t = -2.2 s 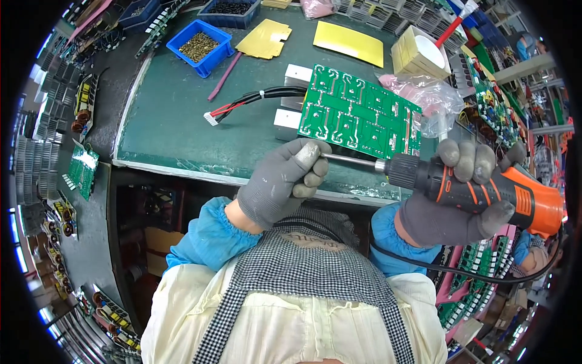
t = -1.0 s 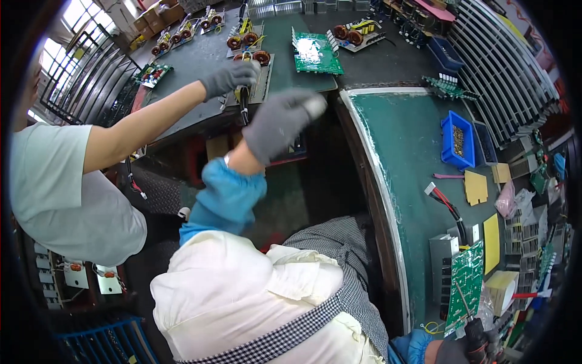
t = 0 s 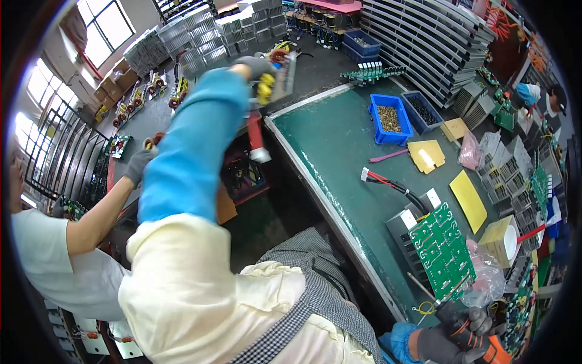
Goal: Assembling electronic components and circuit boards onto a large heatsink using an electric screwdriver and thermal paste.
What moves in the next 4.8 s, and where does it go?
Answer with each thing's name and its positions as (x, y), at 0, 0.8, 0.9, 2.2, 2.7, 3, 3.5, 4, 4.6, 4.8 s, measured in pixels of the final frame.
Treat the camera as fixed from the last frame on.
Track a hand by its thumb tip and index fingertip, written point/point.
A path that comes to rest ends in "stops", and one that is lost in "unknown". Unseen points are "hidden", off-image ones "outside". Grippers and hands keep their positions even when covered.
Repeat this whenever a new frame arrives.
orange and black electric screwdriver: (475, 335) (460, 332) (464, 338) outside (502, 333) (500, 332) (501, 320) (527, 265) (497, 310) (488, 310)
circuit board with yellow transformers and copper coils: (273, 80) (321, 91) stops
circuit board with yellow transformers and copper coils: hidden (179, 136) (193, 133) (316, 133) stops
left hand: (276, 74)/(269, 75) (229, 86)/(213, 87) (193, 125)/(180, 127) (298, 135)/(292, 117) (404, 182)/(419, 186) (405, 249)/(435, 232) (403, 247)/(415, 236) (402, 247)/(413, 238) (392, 222)/(398, 237) (400, 220)/(405, 245)
right hand: (480, 353)/(489, 336) (479, 350)/(499, 328) (477, 357)/(498, 333) outside/(473, 353) (513, 345)/(537, 308) (509, 337)/(534, 313) (503, 328)/(534, 295) (507, 252)/(505, 241) (510, 334)/(534, 269) (496, 339)/(530, 280)

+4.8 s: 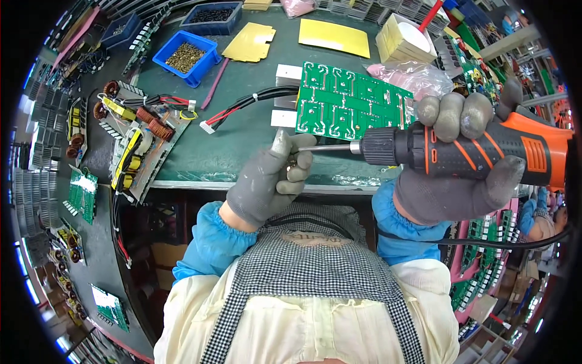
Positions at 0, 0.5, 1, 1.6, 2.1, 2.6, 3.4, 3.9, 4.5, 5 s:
orange and black electric screwdriver: (477, 150) (476, 153) (469, 138) (471, 99) (399, 47) (387, 40) (506, 141) (499, 146) (495, 154) (463, 165)
left hand: (276, 129)/(310, 140) (317, 169)/(319, 160) (321, 173)/(314, 149) (282, 135)/(304, 97) (278, 128)/(309, 102) (279, 134)/(307, 98) (330, 145)/(341, 129) (330, 150)/(337, 135) (332, 147)/(332, 133) (303, 84)/(307, 53)
right hand: (520, 186)/(506, 78) (515, 175)/(506, 90) (501, 141)/(484, 80) (484, 96)/(469, 35) outside (374, 22)/(359, 1) (544, 188)/(537, 73) (532, 166)/(517, 80) (524, 173)/(519, 109) (492, 173)/(474, 146)

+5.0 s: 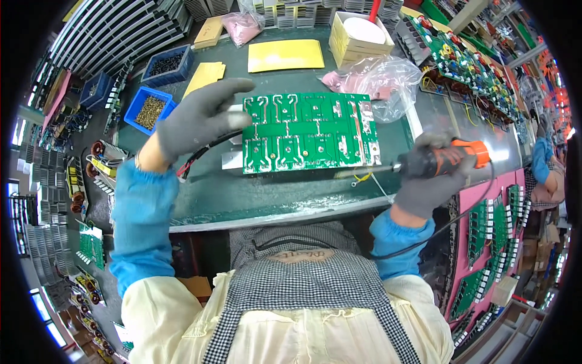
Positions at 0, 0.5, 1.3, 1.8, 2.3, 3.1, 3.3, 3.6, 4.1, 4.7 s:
orange and black electric screwdriver: (443, 160) (412, 145) (407, 136) (414, 134) (447, 68) (315, 15) (354, 3) (453, 26) (461, 70) (430, 44)
left hand: (246, 122)/(248, 86) (240, 145)/(257, 99) (239, 146)/(254, 99) (256, 113)/(257, 103) (258, 109)/(253, 97) (259, 110)/(251, 94) (230, 91)/(235, 75) (222, 90)/(247, 94) (220, 87)/(243, 95) (240, 98)/(252, 104)
right hand: (478, 163)/(453, 136) (445, 135)/(414, 113) (437, 126)/(411, 110) (443, 126)/(416, 106) (438, 59)/(455, 16) outside outside (507, 21)/outside (513, 80)/outside (460, 16)/outside

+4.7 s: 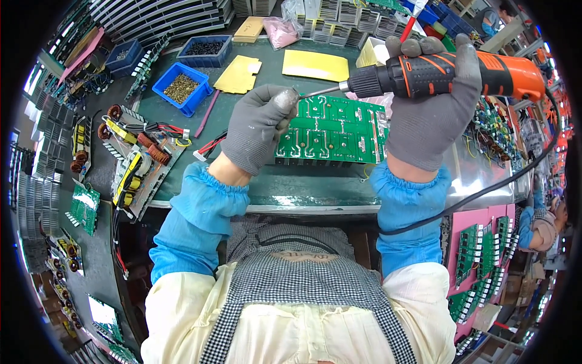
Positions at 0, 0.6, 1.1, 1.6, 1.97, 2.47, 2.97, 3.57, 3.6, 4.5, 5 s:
orange and black electric screwdriver: (447, 75) (424, 51) (412, 49) (330, 32) (324, 29) (427, 41) (396, 35) (425, 39) (429, 41) (447, 195) (454, 179)
green circuit board with aluminium heatsinks: (327, 129) (323, 128) (322, 127) (319, 125) (318, 125) (325, 129) (324, 129) (319, 131) (319, 131) (344, 131) (335, 130)
left hand: (287, 89)/(293, 98) (278, 171)/(264, 91) (277, 162)/(260, 106) (281, 161)/(266, 104) (281, 160)/(267, 102) (280, 160)/(266, 95) (278, 161)/(266, 96) (192, 41)/(199, 59) (185, 39)/(195, 59) (243, 160)/(256, 84) (243, 161)/(261, 87)
right hand: (471, 57)/(454, 35) (399, 37)/(411, 27) (393, 38)/(394, 36) (313, 3)/outside outside (408, 26)/(396, 24) (370, 35)/(360, 26) (383, 41)/(373, 14) (392, 51)/(382, 11) (441, 188)/(440, 175) (398, 153)/(393, 139)

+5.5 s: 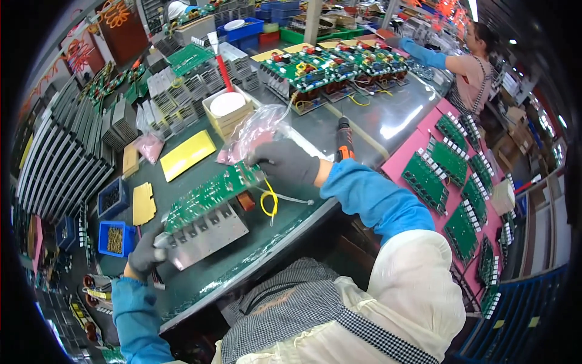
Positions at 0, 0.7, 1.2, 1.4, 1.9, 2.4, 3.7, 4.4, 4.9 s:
green circuit board with aluminium heatsinks: (211, 214) (206, 239) (201, 241) (201, 241) (216, 239) (213, 241) (193, 220) (194, 205) (190, 203)
red-handled paste brush: (222, 68) (222, 68) (222, 68) (222, 68) (224, 62) (243, 38) (249, 103) (249, 118) (130, 167)
left hand: (161, 258)/(178, 220) (143, 258)/(195, 274) (165, 281)/(141, 258) (209, 317)/(135, 253) (217, 293)/(177, 253) (216, 290)/(181, 252) (162, 260)/(178, 256) (167, 245)/(177, 240) (165, 239)/(179, 243)
right hand: (260, 168)/(252, 161) (246, 189)/(255, 195) (268, 169)/(265, 150) (256, 160)/(246, 142) (218, 93)/(223, 72) (246, 45)/(237, 26) (235, 108)/(230, 104) (235, 110)/(220, 101) (135, 191)/(128, 175)

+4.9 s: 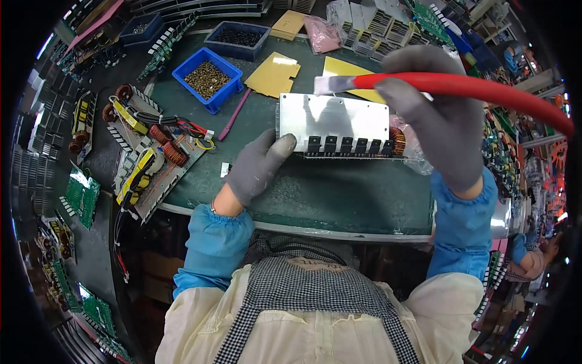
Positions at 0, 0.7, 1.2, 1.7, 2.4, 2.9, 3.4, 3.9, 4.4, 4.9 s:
green circuit board with aluminium heatsinks: (338, 127) (340, 127) (339, 129) (338, 129) (337, 128) (334, 130) (334, 162) (329, 177) (333, 181) (343, 201)
red-handled paste brush: (436, 84) (423, 61) (462, 80) (479, 97) (461, 81) (484, 111) (518, 124) (450, 108) (502, 122) (383, 124)
left hand: (289, 137)/(282, 145) (294, 137)/(285, 145) (288, 138)/(282, 141) (288, 138)/(281, 143) (288, 138)/(282, 143) (286, 139)/(283, 141) (294, 193)/(286, 139) (282, 217)/(278, 143) (282, 193)/(283, 136) (282, 202)/(289, 158)
right hand: (386, 92)/(386, 65) (336, 92)/(341, 77) (395, 96)/(398, 89) (428, 97)/(423, 90) (383, 94)/(387, 87) (423, 110)/(427, 104) (486, 97)/(487, 88) (434, 101)/(432, 91) (484, 111)/(483, 96) (372, 107)/(365, 104)

